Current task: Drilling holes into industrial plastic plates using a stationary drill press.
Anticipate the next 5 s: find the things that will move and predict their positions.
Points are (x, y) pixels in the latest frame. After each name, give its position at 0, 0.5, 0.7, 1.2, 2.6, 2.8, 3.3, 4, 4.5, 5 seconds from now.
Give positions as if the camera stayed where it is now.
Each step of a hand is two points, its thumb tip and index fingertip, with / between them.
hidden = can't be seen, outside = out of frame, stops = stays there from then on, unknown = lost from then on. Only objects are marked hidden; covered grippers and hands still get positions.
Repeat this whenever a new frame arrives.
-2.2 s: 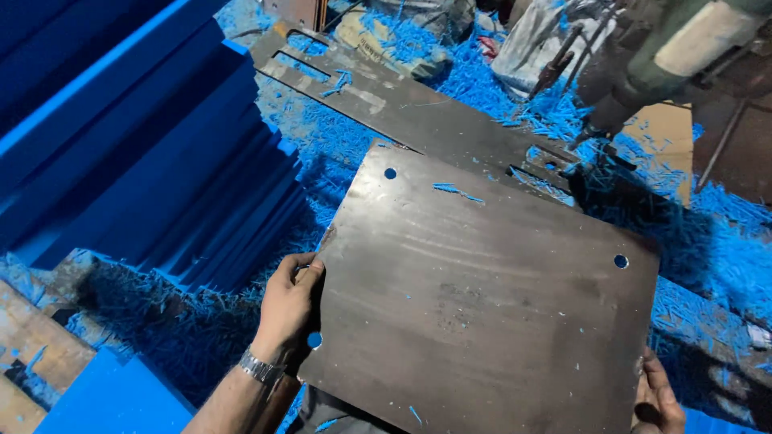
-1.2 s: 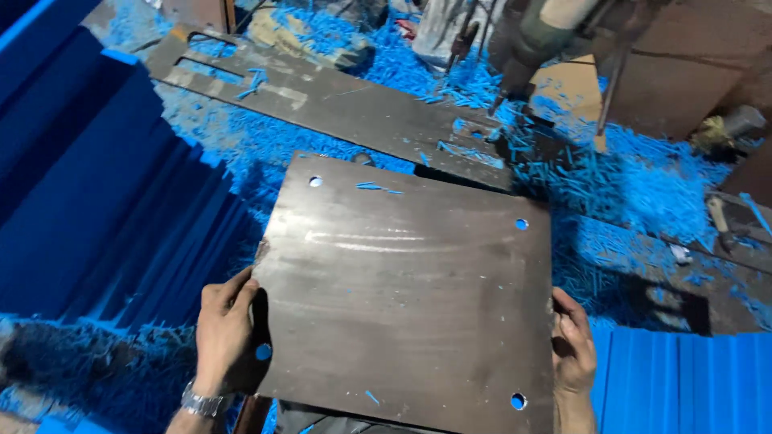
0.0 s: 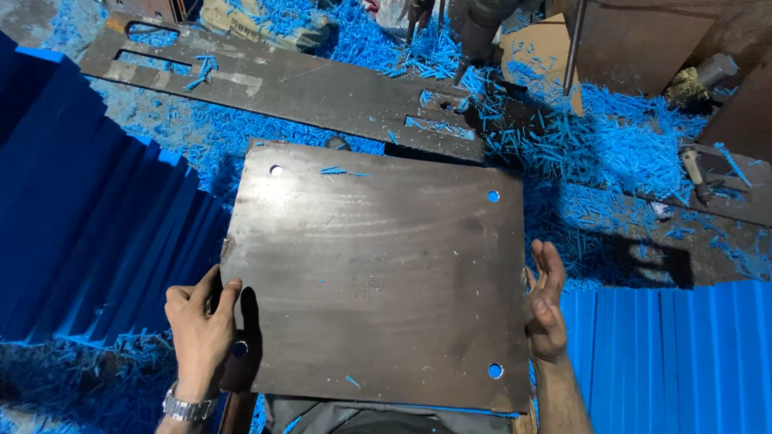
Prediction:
metal template plate stacked on blue plastic plate: (380, 277) (380, 276) (379, 275) (375, 279) (372, 214) (362, 252) (347, 275) (370, 206) (373, 207) (380, 203)
left hand: (236, 283)/(216, 270) (242, 281)/(216, 269) (249, 282)/(218, 268) (231, 277)/(218, 285) (252, 248)/(253, 267) (235, 298)/(233, 297) (205, 328)/(203, 321) (249, 240)/(252, 269) (285, 199)/(244, 185) (452, 118)/(421, 73)
right hand: (535, 308)/(545, 245) (532, 320)/(545, 252) (532, 324)/(548, 254) (514, 328)/(509, 334) (521, 233)/(518, 253) (509, 295)/(512, 293) (495, 335)/(494, 330) (515, 217)/(508, 235) (516, 205)/(516, 220) outside

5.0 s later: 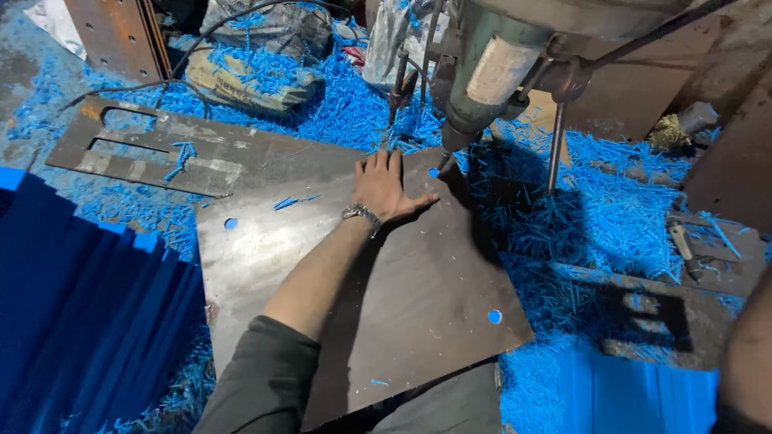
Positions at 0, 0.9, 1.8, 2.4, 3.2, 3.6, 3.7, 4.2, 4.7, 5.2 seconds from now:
drill press feed lever: (557, 147) (588, 158) (571, 158) (566, 156) (563, 160) (561, 155) (562, 159) (557, 153) (553, 146) (550, 150)
right hand: (723, 91)/(747, 70) (593, 221)/(607, 202) (559, 222)/(572, 235) (554, 212)/(564, 223) (547, 214)/(557, 220) (538, 214)/(551, 221) (540, 214)/(554, 222) (533, 208)/(545, 212) (530, 203)/(539, 210) (521, 199)/(537, 202)

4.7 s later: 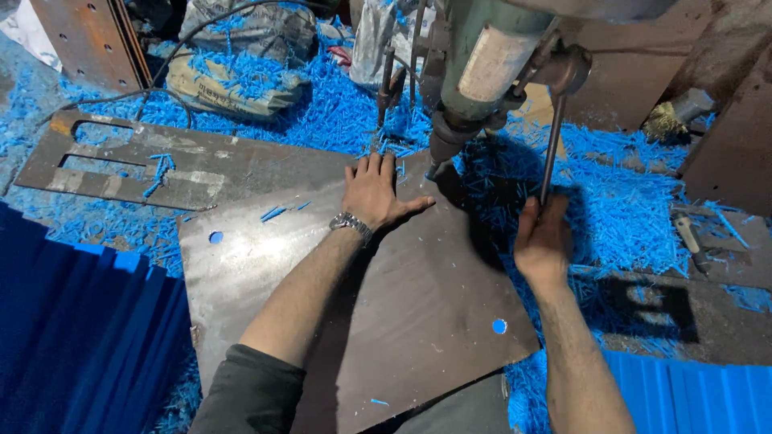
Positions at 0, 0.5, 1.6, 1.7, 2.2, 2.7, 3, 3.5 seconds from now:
drill press feed lever: (552, 147) (549, 151) (542, 145) (542, 140) (540, 135) (537, 127) (535, 123) (532, 114)
right hand: (530, 207)/(540, 213) (521, 203)/(538, 205) (508, 189)/(536, 181) (508, 184)/(537, 176) (505, 171)/(522, 175) (504, 156)/(523, 159) (503, 147)/(522, 150) (503, 130)/(524, 133)

